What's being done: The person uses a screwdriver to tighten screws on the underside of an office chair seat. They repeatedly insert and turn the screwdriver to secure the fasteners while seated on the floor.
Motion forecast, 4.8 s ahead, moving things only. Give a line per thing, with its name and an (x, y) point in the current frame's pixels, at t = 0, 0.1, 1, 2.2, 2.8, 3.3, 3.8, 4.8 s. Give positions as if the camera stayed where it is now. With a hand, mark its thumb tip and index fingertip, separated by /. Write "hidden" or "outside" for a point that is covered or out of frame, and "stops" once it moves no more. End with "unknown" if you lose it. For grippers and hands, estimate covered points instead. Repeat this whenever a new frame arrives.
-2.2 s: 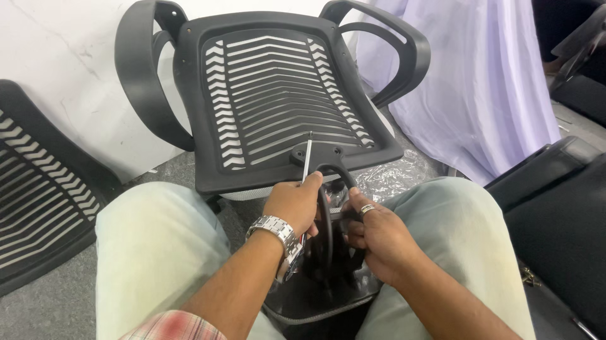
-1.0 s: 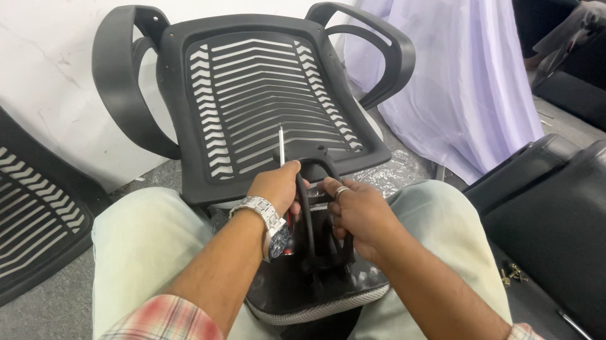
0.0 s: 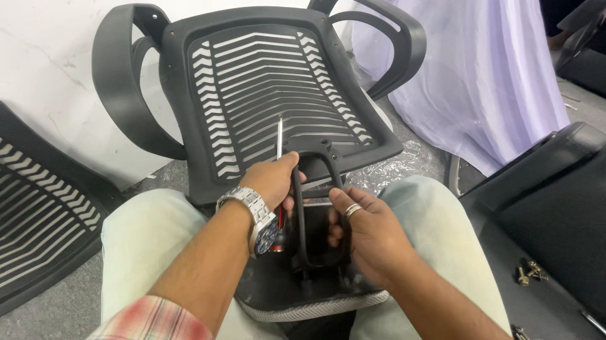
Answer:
black headrest with mounting bracket: (314, 253) (313, 256) (312, 251) (306, 236) stops
red and black screwdriver: (278, 194) (281, 185) (261, 191) (500, 270) (497, 291) (493, 290) (491, 287) (450, 236)
brass screw: hidden hidden hidden hidden (514, 284) (514, 288) (511, 290) (491, 236)
left hand: (293, 154)/(302, 183) (298, 147)/(307, 174) (293, 162)/(278, 195) (518, 248)/(523, 248) (515, 270)/(516, 280) (514, 272)/(512, 277) (513, 271)/(508, 277) (481, 205)/(477, 221)
right hand: (334, 191)/(328, 202) (341, 187)/(335, 191) (363, 219)/(357, 210) (522, 277)/(528, 275) (504, 294)/(526, 280) (521, 289)/(526, 289) (519, 305)/(525, 295) (511, 243)/(503, 240)

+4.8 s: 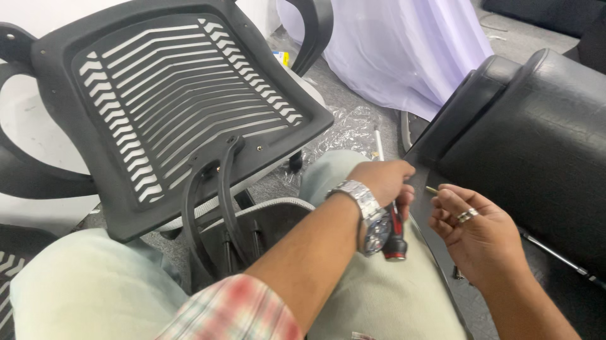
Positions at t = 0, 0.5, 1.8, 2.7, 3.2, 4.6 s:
black headrest with mounting bracket: (241, 234) (241, 234) (241, 234) (241, 234) (127, 296) outside
red and black screwdriver: (390, 203) (204, 259) (172, 291) hidden hidden hidden
brass screw: (432, 191) (322, 206) hidden hidden hidden hidden
left hand: (412, 165)/(413, 181) (226, 209)/(232, 222) (148, 258)/(163, 259) (202, 267)/(197, 276) (216, 273)/(207, 282) outside/(182, 319)
right hand: (450, 194)/(444, 192) (327, 214)/(326, 211) (206, 249)/(221, 252) (204, 249)/(213, 255) (212, 247)/(222, 253) (216, 248)/(217, 248)

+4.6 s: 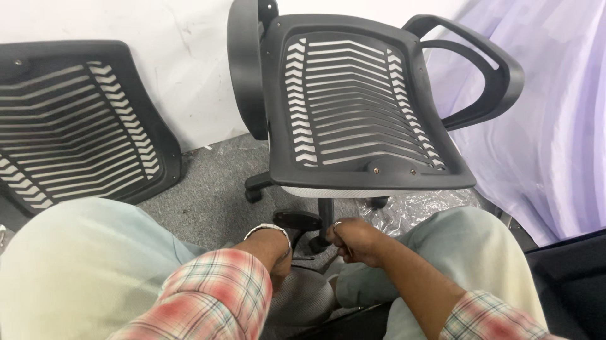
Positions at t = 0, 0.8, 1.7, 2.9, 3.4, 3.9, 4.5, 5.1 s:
black headrest with mounting bracket: (298, 279) (299, 278) (354, 249) (378, 259) (371, 260) (363, 266) (365, 268) (365, 273)
red and black screwdriver: hidden (281, 223) (292, 206) (359, 216) (351, 213) (341, 206) (345, 210) (344, 212)
brass screw: hidden hidden hidden hidden hidden (405, 216) (405, 209) (415, 190)
left hand: (271, 296)/(275, 271) (267, 246)/(307, 244) (322, 200)/(324, 202) (388, 190)/(388, 204) (379, 184)/(382, 200) (367, 179)/(367, 203) (370, 183)/(372, 205) (370, 184)/(372, 206)
right hand: (332, 235)/(327, 236) (347, 270)/(341, 249) (368, 220)/(383, 238) (441, 178)/(436, 200) (426, 180)/(423, 202) (407, 187)/(393, 210) (423, 211)/(406, 202) (428, 186)/(423, 183)

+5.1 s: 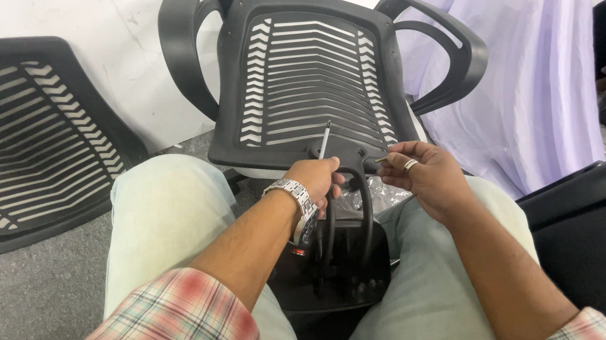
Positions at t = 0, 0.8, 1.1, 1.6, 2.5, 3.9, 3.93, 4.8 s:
brass screw: (382, 160) (360, 151) (361, 147) (359, 150) (358, 149) hidden hidden (364, 145)
right hand: (394, 154)/(389, 151) (365, 149)/(368, 143) (362, 152)/(360, 145) (361, 156)/(367, 150) (359, 153)/(365, 155) (359, 147)/(369, 153) (359, 147)/(370, 153) (360, 153)/(366, 143)

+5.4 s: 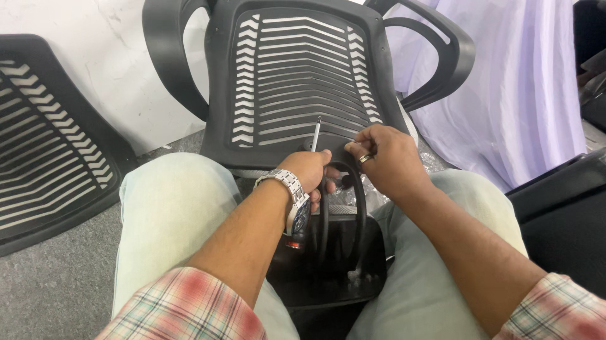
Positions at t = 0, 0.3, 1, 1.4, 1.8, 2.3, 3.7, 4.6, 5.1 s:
black headrest with mounting bracket: (331, 249) (333, 250) (332, 250) (330, 252) (331, 250) (333, 249) (331, 248) (330, 246) (323, 235)
left hand: (329, 152)/(339, 178) (328, 152)/(338, 177) (328, 153)/(338, 178) (328, 153)/(338, 179) (328, 154)/(339, 179) (328, 154)/(337, 179) (328, 153)/(337, 180) (326, 153)/(336, 179) (318, 150)/(319, 173)
right hand: (350, 147)/(359, 143) (353, 147)/(358, 145) (358, 154)/(349, 140) (353, 154)/(353, 147) (346, 151)/(366, 149) (347, 147)/(363, 146) (354, 154)/(358, 149) (347, 145)/(362, 152) (355, 184)/(370, 188)

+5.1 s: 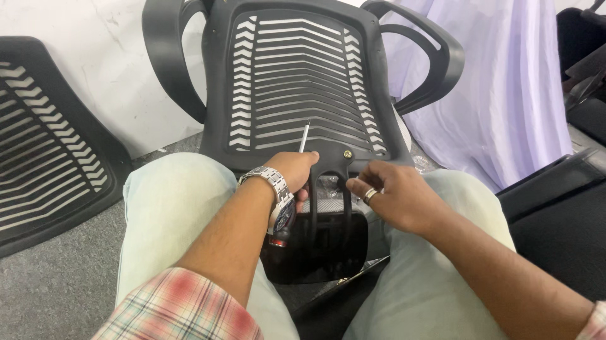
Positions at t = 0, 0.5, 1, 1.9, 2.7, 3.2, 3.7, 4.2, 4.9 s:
black headrest with mounting bracket: (320, 236) (317, 237) (331, 244) (327, 234) (339, 226) stops
red and black screwdriver: (291, 191) (286, 183) (348, 176) (396, 166) (417, 178) (519, 240) (519, 326) outside outside
left hand: (314, 152)/(315, 175) (303, 152)/(304, 176) (342, 144)/(355, 160) (319, 153)/(325, 187) (390, 129)/(345, 144) (505, 125)/(529, 173) (543, 228)/(526, 250) (556, 299)/(537, 314) (533, 261)/(523, 277)
right hand: (350, 185)/(365, 189) (339, 212)/(350, 209) (357, 188)/(354, 184) (407, 178)/(411, 170) (456, 193)/(443, 192) (557, 232)/(524, 241) (532, 310)/(517, 327) outside outside

